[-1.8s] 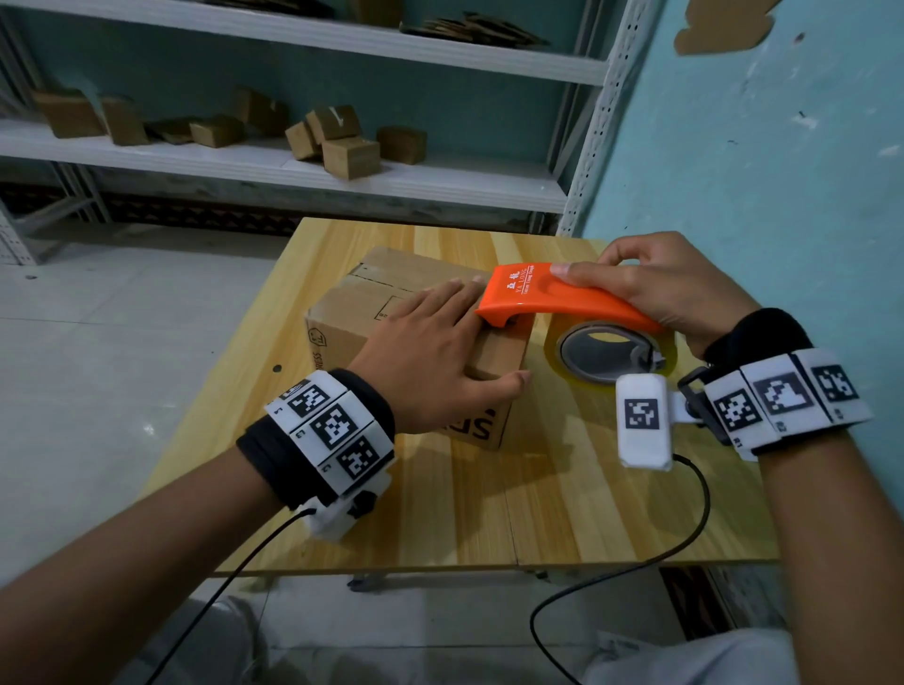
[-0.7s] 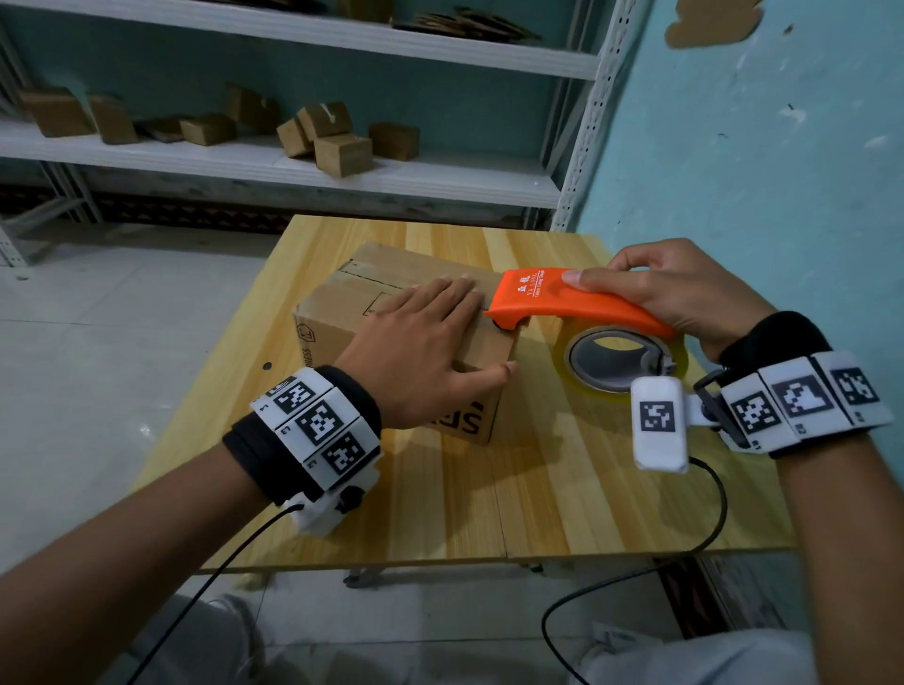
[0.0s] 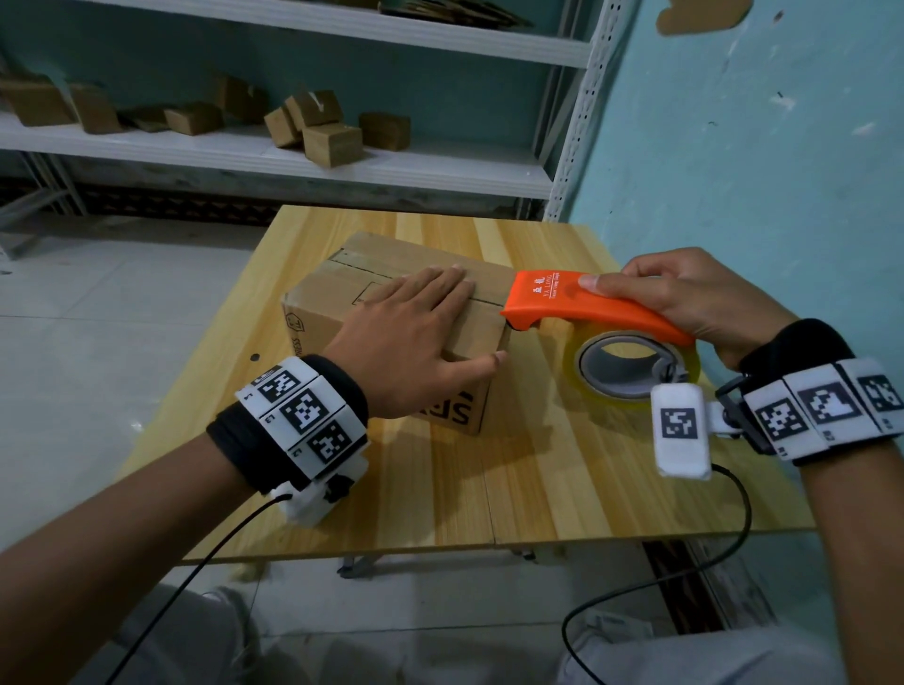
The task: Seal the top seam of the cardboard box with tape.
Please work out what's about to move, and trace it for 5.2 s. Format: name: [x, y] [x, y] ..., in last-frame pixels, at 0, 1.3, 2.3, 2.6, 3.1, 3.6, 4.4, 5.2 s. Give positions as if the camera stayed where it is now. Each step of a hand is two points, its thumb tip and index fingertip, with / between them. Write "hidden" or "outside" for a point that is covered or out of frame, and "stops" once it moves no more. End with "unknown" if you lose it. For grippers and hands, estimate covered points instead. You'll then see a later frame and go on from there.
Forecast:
brown cardboard box: [398, 326] [370, 304] [370, 303] stops
orange tape dispenser with tape roll: [605, 329] [581, 350] [601, 364] [585, 363] [551, 359] [542, 355] [538, 341] [568, 355]
left hand: [506, 356]/[476, 267] [473, 323]/[470, 250] [465, 323]/[469, 253] [465, 322]/[467, 251] [465, 323]/[467, 250] [465, 324]/[467, 254] [471, 322]/[488, 291] [465, 319]/[478, 292]
right hand: [582, 272]/[597, 302] [546, 288]/[567, 324] [568, 306]/[598, 351] [552, 307]/[581, 352] [521, 307]/[552, 346] [516, 306]/[551, 341] [507, 293]/[552, 311] [530, 318]/[581, 316]

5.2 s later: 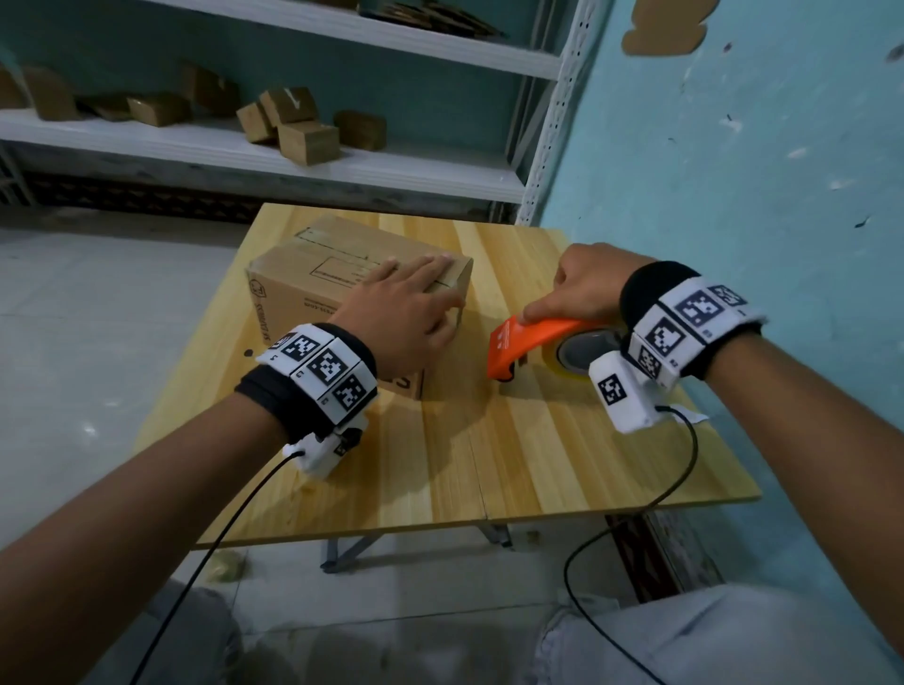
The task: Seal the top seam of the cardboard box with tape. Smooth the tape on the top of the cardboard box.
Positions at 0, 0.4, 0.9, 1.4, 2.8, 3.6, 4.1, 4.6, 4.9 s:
brown cardboard box: [360, 298] [362, 300] [369, 298] [374, 302] [392, 294] [391, 294] [399, 312] [408, 343] [415, 349]
orange tape dispenser with tape roll: [561, 345] [559, 330] [534, 314] [508, 324] stops
left hand: [456, 316]/[467, 291] [458, 317]/[467, 294] [459, 311]/[471, 294] [454, 322]/[461, 258] [394, 314]/[413, 265] [410, 324]/[413, 267] [395, 285]/[389, 259] [393, 281]/[379, 263] [390, 290]/[374, 245]
right hand: [515, 316]/[561, 314] [546, 291]/[572, 316] [530, 309]/[549, 296] [487, 292]/[480, 243] [409, 316]/[435, 281] [406, 323]/[434, 283] [415, 292]/[434, 284] [412, 295]/[442, 290] [417, 304]/[434, 244]

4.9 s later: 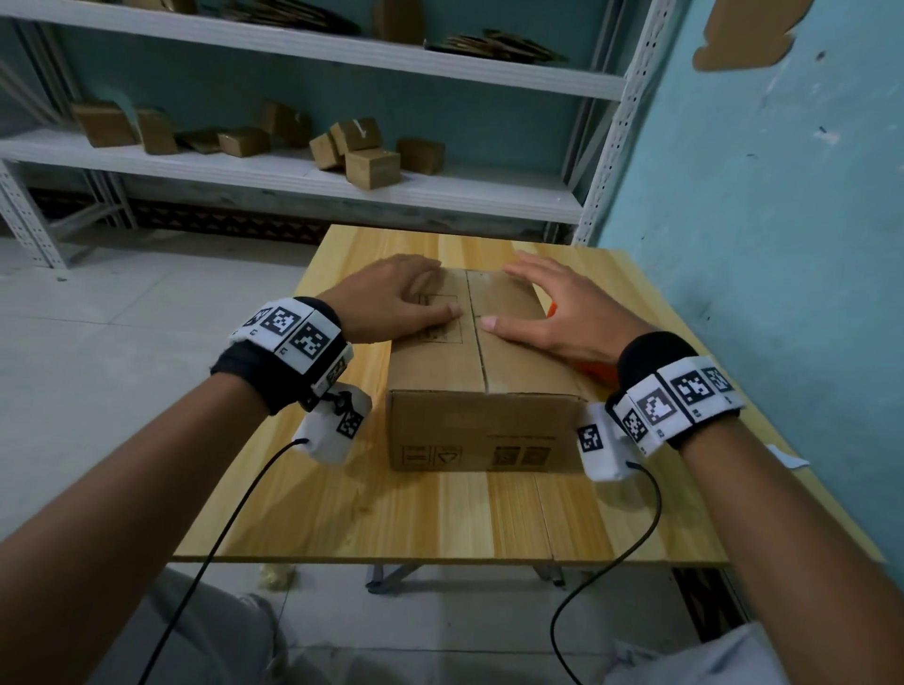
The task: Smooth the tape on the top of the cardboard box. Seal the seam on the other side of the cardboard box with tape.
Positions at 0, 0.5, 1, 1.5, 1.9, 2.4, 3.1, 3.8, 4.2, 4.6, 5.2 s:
brown cardboard box: [483, 371] [479, 405] [478, 415] [475, 416] [476, 414] [475, 411] [493, 373] [500, 328] [487, 330] stops
orange tape dispenser with tape roll: [602, 356] [602, 356] [602, 356] [602, 356] [602, 356] [602, 356] [614, 342] [678, 274] [678, 280] [679, 283] hidden
left hand: [457, 310]/[441, 265] [469, 308]/[448, 287] [471, 299]/[451, 298] [461, 288]/[466, 298] [458, 282]/[449, 292] [471, 243]/[474, 241] [500, 332]/[496, 315] [489, 298]/[493, 272] [511, 223]/[530, 248] [504, 204]/[513, 270] [496, 202]/[501, 271]
right hand: [484, 325]/[501, 264] [479, 328]/[501, 293] [485, 298]/[502, 299] [481, 292]/[476, 292] [489, 283]/[487, 294] [568, 235]/[561, 259] [586, 353]/[608, 341] [658, 215]/[696, 283] [628, 218]/[635, 275] [601, 218]/[617, 270] [581, 218]/[603, 264]

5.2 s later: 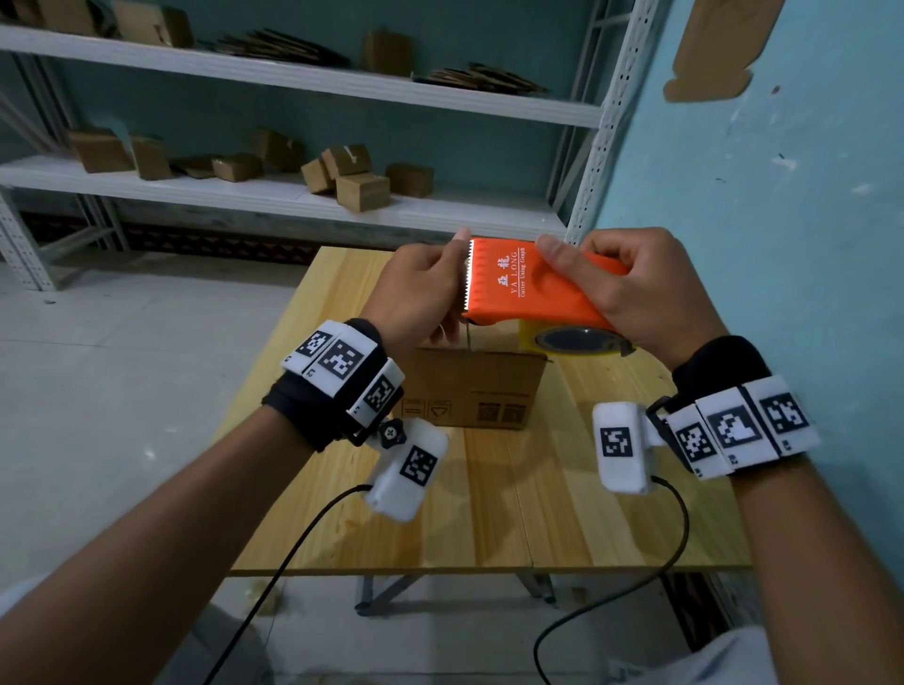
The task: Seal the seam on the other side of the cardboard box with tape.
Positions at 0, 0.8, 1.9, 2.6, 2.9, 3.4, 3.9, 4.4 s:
orange tape dispenser with tape roll: [547, 294] [542, 297] [546, 306] [594, 317] [595, 320] [607, 336] stops
left hand: [470, 227]/[477, 290] [470, 247]/[467, 295] [464, 253]/[446, 303] [425, 252]/[404, 300] [413, 253]/[394, 307] [393, 273]/[373, 319] [386, 284]/[369, 335] [394, 290]/[381, 335]
right hand: [547, 242]/[569, 282] [553, 232]/[567, 290] [549, 243]/[574, 306] [593, 251]/[611, 313] [587, 253]/[602, 310] [594, 269]/[601, 315] [584, 277]/[593, 323] [584, 274]/[594, 319]

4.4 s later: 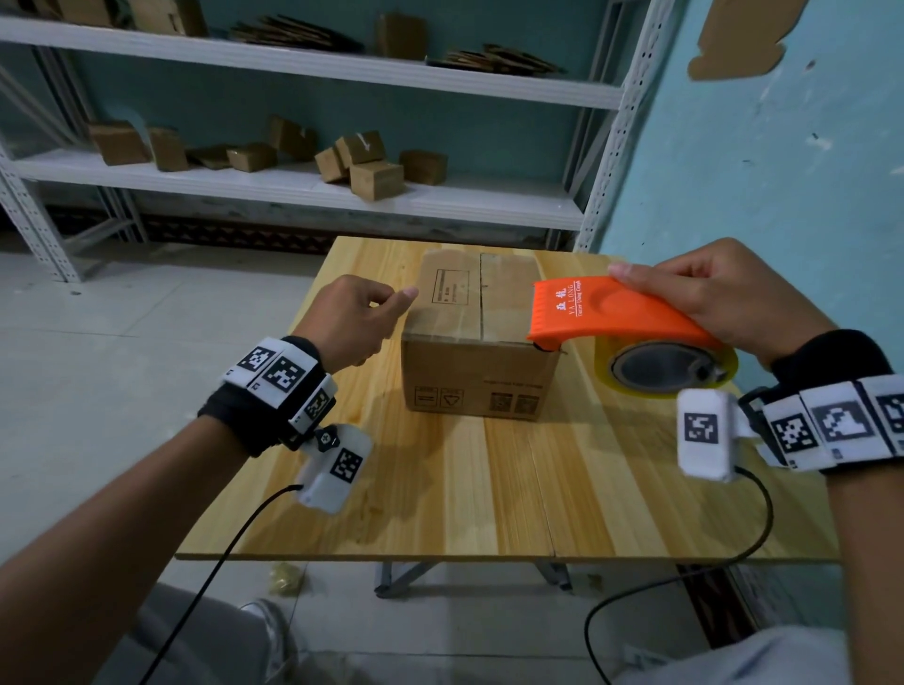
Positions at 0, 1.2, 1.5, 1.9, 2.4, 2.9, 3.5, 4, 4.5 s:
orange tape dispenser with tape roll: [636, 332] [624, 332] [621, 333] stops
left hand: [416, 280]/[403, 325] [410, 282]/[394, 326] [407, 285]/[387, 330] [409, 289]/[392, 333] [404, 286]/[389, 329] [406, 289]/[389, 333] [406, 292]/[389, 332] [405, 293]/[384, 339] [402, 292]/[385, 344]
right hand: [611, 262]/[619, 308] [604, 262]/[611, 308] [599, 263]/[609, 308] [597, 269]/[609, 311] stops

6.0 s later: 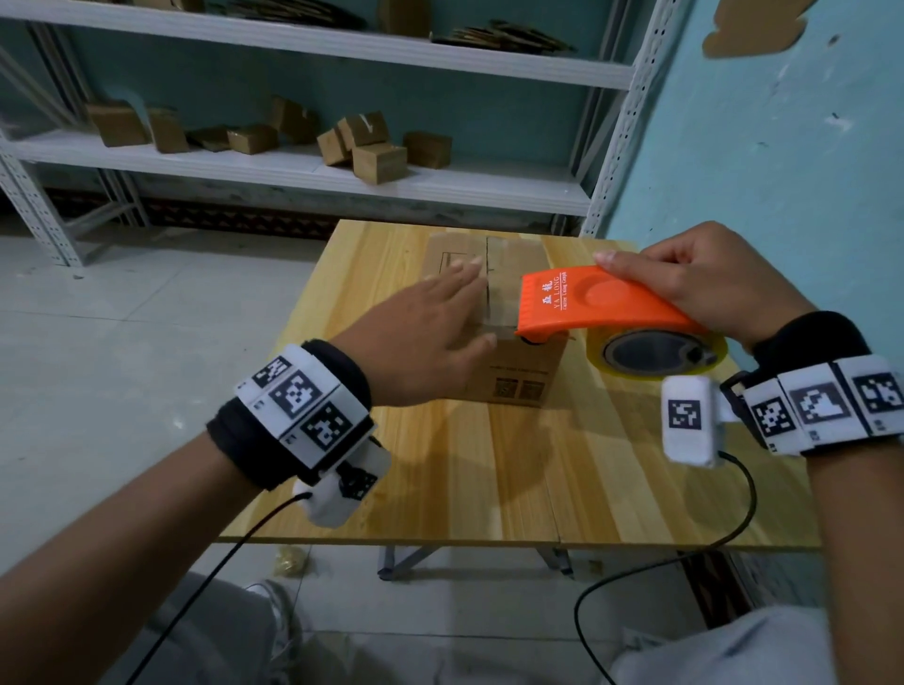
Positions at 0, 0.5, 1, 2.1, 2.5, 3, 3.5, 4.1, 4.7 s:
left hand: [498, 335]/[490, 262] [499, 368]/[481, 280] [491, 365]/[471, 250] [500, 396]/[510, 290] [501, 392]/[506, 285] [517, 397]/[533, 293] [514, 396]/[534, 299] [505, 390]/[529, 301] [504, 389]/[530, 302]

